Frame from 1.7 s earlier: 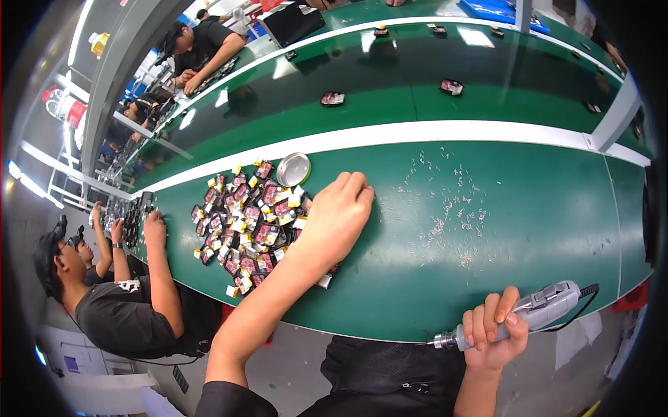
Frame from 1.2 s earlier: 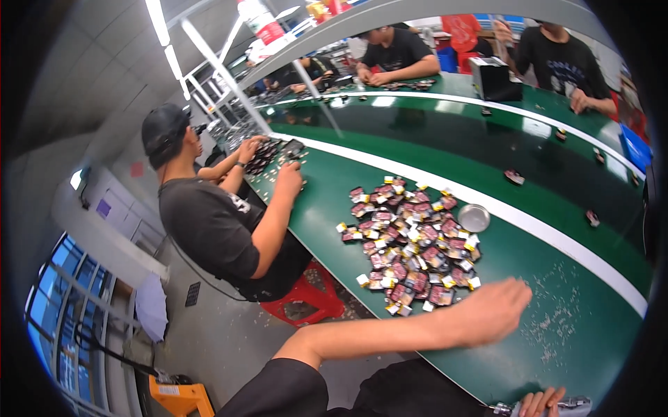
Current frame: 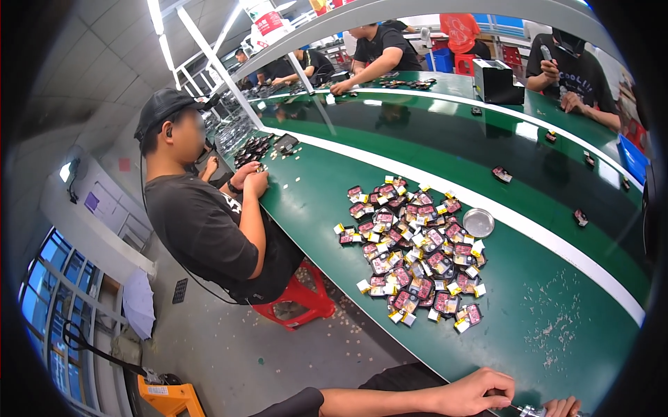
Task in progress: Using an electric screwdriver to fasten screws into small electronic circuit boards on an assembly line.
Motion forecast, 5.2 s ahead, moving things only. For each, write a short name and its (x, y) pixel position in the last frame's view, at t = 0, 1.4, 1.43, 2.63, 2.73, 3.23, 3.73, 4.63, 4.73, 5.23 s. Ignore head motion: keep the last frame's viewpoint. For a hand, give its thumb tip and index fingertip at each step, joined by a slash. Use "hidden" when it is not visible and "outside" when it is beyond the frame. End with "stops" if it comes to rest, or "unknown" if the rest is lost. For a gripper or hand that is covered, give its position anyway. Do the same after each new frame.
grey electric screwdriver: (543, 414) (556, 415) (557, 416) outside outside outside outside (551, 383) (549, 382) (557, 388)
black module with red circuit board: (502, 174) (502, 174) (502, 174) (496, 365) (491, 369) (487, 391) (485, 395) (484, 401) (484, 400) (489, 394)
left hand: (503, 403)/(505, 402) (508, 344)/(511, 338) (507, 325)/(506, 323) (475, 374)/(508, 355) (469, 378)/(502, 360) (474, 388)/(495, 380) (464, 395)/(490, 384) (470, 392)/(485, 383) (468, 393)/(487, 382) (466, 396)/(490, 381)

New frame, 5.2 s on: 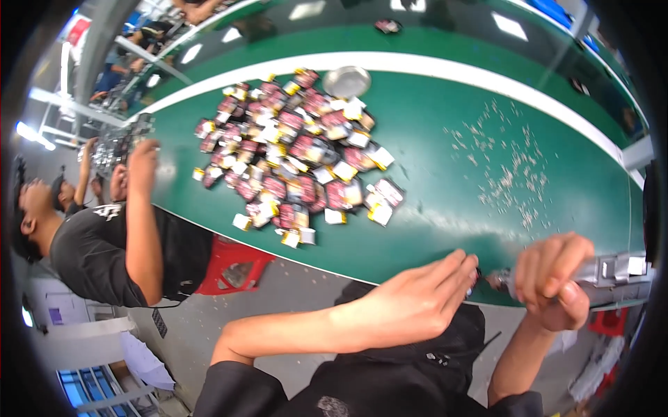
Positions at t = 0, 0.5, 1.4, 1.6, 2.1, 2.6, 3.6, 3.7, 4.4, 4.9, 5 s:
grey electric screwdriver: (574, 273) (567, 274) (563, 281) (565, 277) (560, 280) (560, 280) (566, 281) (567, 280) (558, 278) stops
black module with red circuit board: (473, 279) (255, 123) hidden hidden hidden hidden hidden hidden hidden hidden hidden
left hand: (442, 299)/(464, 270) (263, 153)/(257, 125) (426, 130)/(431, 119) (429, 143)/(436, 128) (432, 146)/(438, 139) (446, 156)/(451, 150) (459, 147)/(469, 137) (461, 147)/(471, 138) (470, 150)/(476, 143) (467, 176)/(468, 173) (469, 215)/(470, 206)
right hand: (567, 291)/(559, 280) (584, 260)/(573, 252) (562, 275)/(550, 277) (558, 272)/(548, 273) (556, 268)/(545, 269) (555, 268)/(547, 270) (567, 272)/(558, 272) (568, 272)/(559, 272) (551, 268)/(542, 272) stops

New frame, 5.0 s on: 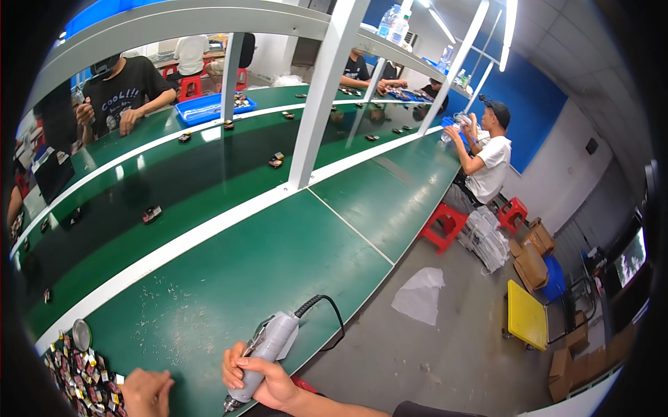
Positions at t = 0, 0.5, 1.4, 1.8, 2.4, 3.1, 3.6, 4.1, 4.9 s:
grey electric screwdriver: (261, 357) (283, 361) (273, 363) (284, 364) (283, 354) (267, 347) (263, 330) (280, 373) (257, 410)
black module with red circuit board: (47, 295) (47, 295) (47, 295) (47, 295) (47, 295) (35, 311) (56, 300) (167, 401) (174, 392)
left hand: (166, 384)/(163, 379) (209, 409)/outside (215, 407)/(233, 413) (217, 413)/outside (223, 399)/(228, 390) unknown
right hand: (240, 360)/(241, 366) (284, 346)/(278, 353) (283, 342)/(275, 350) (269, 366)/(261, 374) (283, 341)/(276, 348) (265, 342)/(264, 346) (259, 343)/(264, 345) (270, 359)/(274, 363) outside

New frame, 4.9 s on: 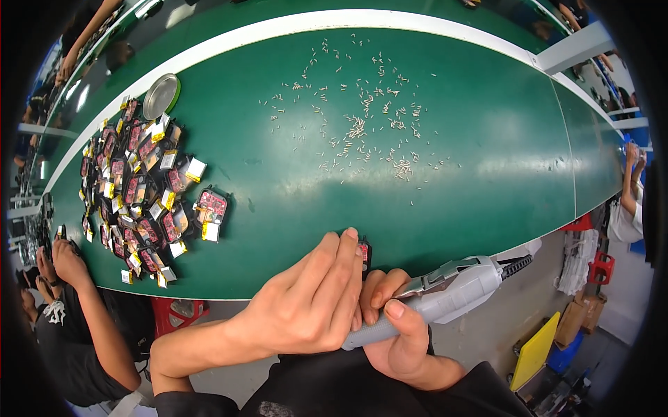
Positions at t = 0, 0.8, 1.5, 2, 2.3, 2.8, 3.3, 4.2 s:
grey electric screwdriver: (423, 302) (483, 232) (445, 221) (517, 236) (485, 237) (486, 234) (486, 241) (496, 282)
black module with red circuit board: (363, 255) (353, 255) (352, 254) (245, 257) (99, 184) hidden hidden hidden
left hand: (335, 280)/(349, 249) (327, 282)/(344, 255) (316, 292)/(344, 248) (257, 264)/(253, 236) (124, 200)/(109, 177) (254, 120)/(255, 104) (264, 146)/(250, 145) (341, 298)/(349, 303)
right hand: (390, 309)/(383, 302) (539, 211)/(514, 220) (458, 228)/(449, 232) (534, 251)/(520, 248) (491, 221)/(478, 228) (480, 230)/(468, 235) (489, 228)/(480, 236) (556, 269)/(542, 264)

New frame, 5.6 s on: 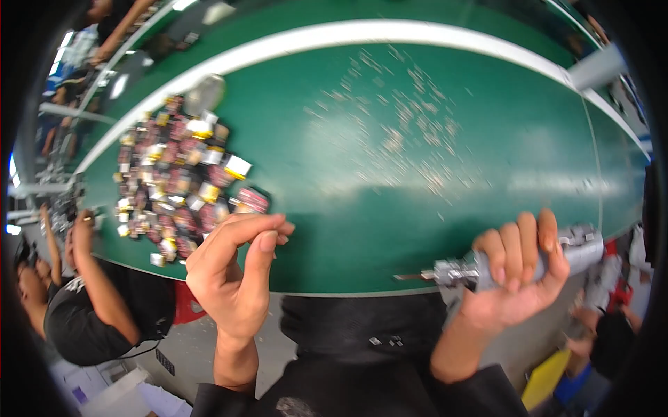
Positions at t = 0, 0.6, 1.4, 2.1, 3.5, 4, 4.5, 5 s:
grey electric screwdriver: (527, 261) (509, 256) (478, 287) (453, 313) (510, 273) (498, 262) (416, 222) (546, 279)
black module with red circuit board: hidden (198, 47) (423, 273) (397, 273) (396, 272) (397, 273) (386, 276) (374, 278)
left hand: (273, 221)/(282, 213) (204, 51)/(188, 51) (349, 277)/(390, 249) (370, 287)/(383, 267) (374, 279)/(377, 267) (364, 290)/(377, 270) (348, 287)/(356, 264) (347, 289)/(367, 264)
right hand: (563, 241)/(554, 246) (511, 248)/(499, 248) (450, 282)/(437, 283) (419, 312)/(413, 306) (567, 265)/(545, 271) (544, 252)/(524, 259) (370, 270)/(384, 214) (466, 308)/(463, 300)

